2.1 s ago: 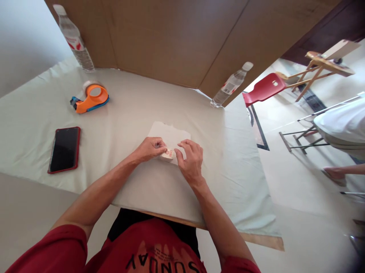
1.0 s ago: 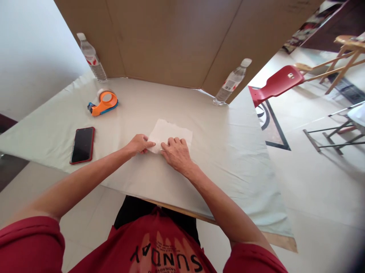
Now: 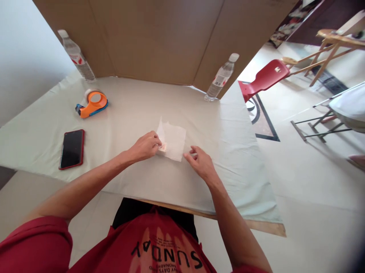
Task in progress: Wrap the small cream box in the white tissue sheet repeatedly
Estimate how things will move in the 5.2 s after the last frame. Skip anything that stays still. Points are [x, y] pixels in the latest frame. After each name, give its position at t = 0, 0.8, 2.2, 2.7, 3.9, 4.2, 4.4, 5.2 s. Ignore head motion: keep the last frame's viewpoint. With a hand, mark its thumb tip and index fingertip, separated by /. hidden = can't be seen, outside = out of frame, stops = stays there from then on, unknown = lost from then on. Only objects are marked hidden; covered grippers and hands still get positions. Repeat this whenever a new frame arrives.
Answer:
white tissue sheet: [172, 141] [168, 138] [163, 138] [162, 138] [162, 140] [159, 144] stops
left hand: [155, 146]/[160, 148] [161, 152]/[163, 151] [162, 149]/[161, 147] [162, 149]/[161, 146] [158, 146]/[161, 136] [158, 147]/[160, 136] [158, 147]/[157, 133] [160, 148]/[159, 132]
right hand: [184, 154]/[188, 147] [172, 146]/[177, 132] [169, 135]/[173, 130] [162, 131]/[162, 131] [164, 138]/[164, 139] [163, 138]/[162, 143] [168, 138]/[167, 134] [165, 142]/[168, 130]

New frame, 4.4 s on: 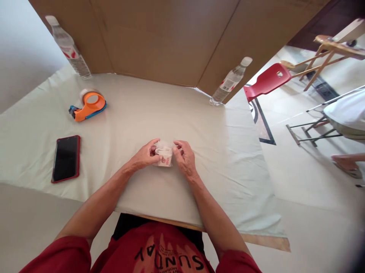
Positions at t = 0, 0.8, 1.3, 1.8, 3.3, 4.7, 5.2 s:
left hand: [162, 158]/[160, 140] [165, 160]/[162, 140] [165, 157]/[163, 141] [166, 159]/[165, 144] [163, 154]/[165, 153] [160, 158]/[161, 145] [163, 164]/[166, 142]
right hand: [174, 147]/[171, 143] [170, 153]/[172, 138] [165, 156]/[167, 143] [169, 150]/[167, 153] [162, 163]/[161, 155] [169, 155]/[169, 149] [166, 146]/[165, 151]

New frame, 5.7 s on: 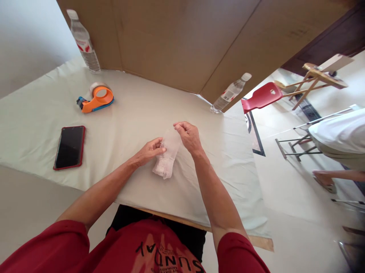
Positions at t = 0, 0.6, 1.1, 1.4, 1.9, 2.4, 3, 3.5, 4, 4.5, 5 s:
small cream box: [167, 158] [167, 162] [167, 162] [167, 162] [167, 162] [169, 153] [211, 159] [209, 159] [209, 159] [188, 152] [167, 152]
white tissue sheet: [167, 154] [169, 149] [168, 148] [171, 142] [169, 141] [168, 145] [167, 150] stops
left hand: [168, 149]/[170, 142] [162, 140]/[160, 144] [162, 149]/[158, 147] [151, 138]/[149, 141] [159, 141]/[158, 132] [162, 155]/[165, 142] [165, 166]/[167, 142] [165, 166]/[166, 142] [163, 166]/[167, 145] [160, 158]/[165, 140] [154, 157]/[164, 141]
right hand: [176, 125]/[174, 129] [177, 145]/[175, 148] [177, 145]/[172, 148] [187, 139]/[183, 142] [180, 149]/[177, 145] [170, 160]/[170, 147] [209, 158]/[217, 148] [172, 172]/[175, 153] [195, 162]/[199, 149] [186, 157]/[189, 145] [169, 159]/[166, 145]

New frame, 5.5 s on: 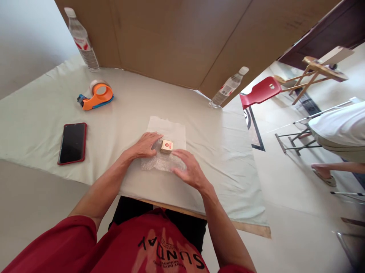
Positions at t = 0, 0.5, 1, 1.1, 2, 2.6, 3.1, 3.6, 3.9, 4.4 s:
white tissue sheet: [164, 144] [166, 136] [167, 134] [168, 135] [173, 139] [171, 137] [166, 136] [168, 136] [169, 136] [173, 136]
left hand: [153, 151]/[163, 137] [163, 147]/[163, 143] [165, 145]/[161, 147] [164, 146]/[161, 147] [164, 146]/[161, 148] [154, 145]/[154, 140] [150, 145]/[141, 137] [155, 147]/[151, 146] [159, 145]/[157, 143] [161, 149]/[165, 149]
right hand: [172, 167]/[169, 152] [174, 151]/[172, 151] [172, 145]/[171, 147] [171, 146]/[171, 148] [168, 152]/[166, 149] [165, 153]/[166, 149] [166, 153]/[163, 148] [166, 153]/[164, 149] [166, 152]/[164, 149] [166, 156]/[164, 149]

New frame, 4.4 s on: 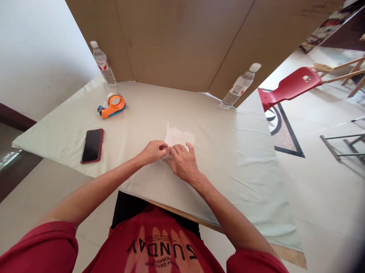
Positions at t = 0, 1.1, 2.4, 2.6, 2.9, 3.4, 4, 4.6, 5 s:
white tissue sheet: [179, 140] [177, 145] [174, 140] [174, 144] [174, 143] [173, 143] [171, 155] [172, 148] [175, 146]
left hand: [165, 152]/[169, 152] [167, 155]/[169, 156] [171, 153]/[172, 148] [170, 154]/[172, 146] [170, 154]/[175, 150] [170, 154]/[177, 152] [170, 155]/[171, 147] [167, 152]/[171, 147] [175, 145]/[175, 140]
right hand: [171, 159]/[169, 152] [182, 155]/[190, 142] [172, 160]/[172, 140] [178, 154]/[178, 136] [183, 146]/[181, 136] [173, 138]/[175, 138] [174, 156]/[167, 153] [173, 149]/[171, 147] [179, 140]/[181, 148]

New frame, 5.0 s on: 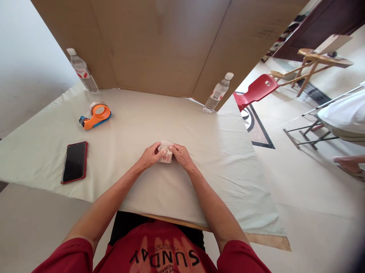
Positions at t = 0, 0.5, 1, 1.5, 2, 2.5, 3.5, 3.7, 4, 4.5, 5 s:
left hand: [166, 151]/[166, 146] [168, 154]/[161, 139] [167, 153]/[161, 139] [166, 153]/[162, 140] [166, 154]/[163, 140] [166, 154]/[162, 141] [162, 152]/[164, 151] [163, 151]/[165, 151] [161, 151]/[164, 150] [159, 152]/[163, 147] [159, 153]/[159, 141]
right hand: [169, 146]/[172, 153] [171, 149]/[168, 146] [171, 148]/[172, 138] [165, 156]/[168, 140] [169, 148]/[168, 142] [164, 145]/[164, 149] [164, 154]/[160, 150] [165, 156]/[160, 149] [166, 159]/[161, 151] [165, 161]/[169, 141] [164, 159]/[167, 142]

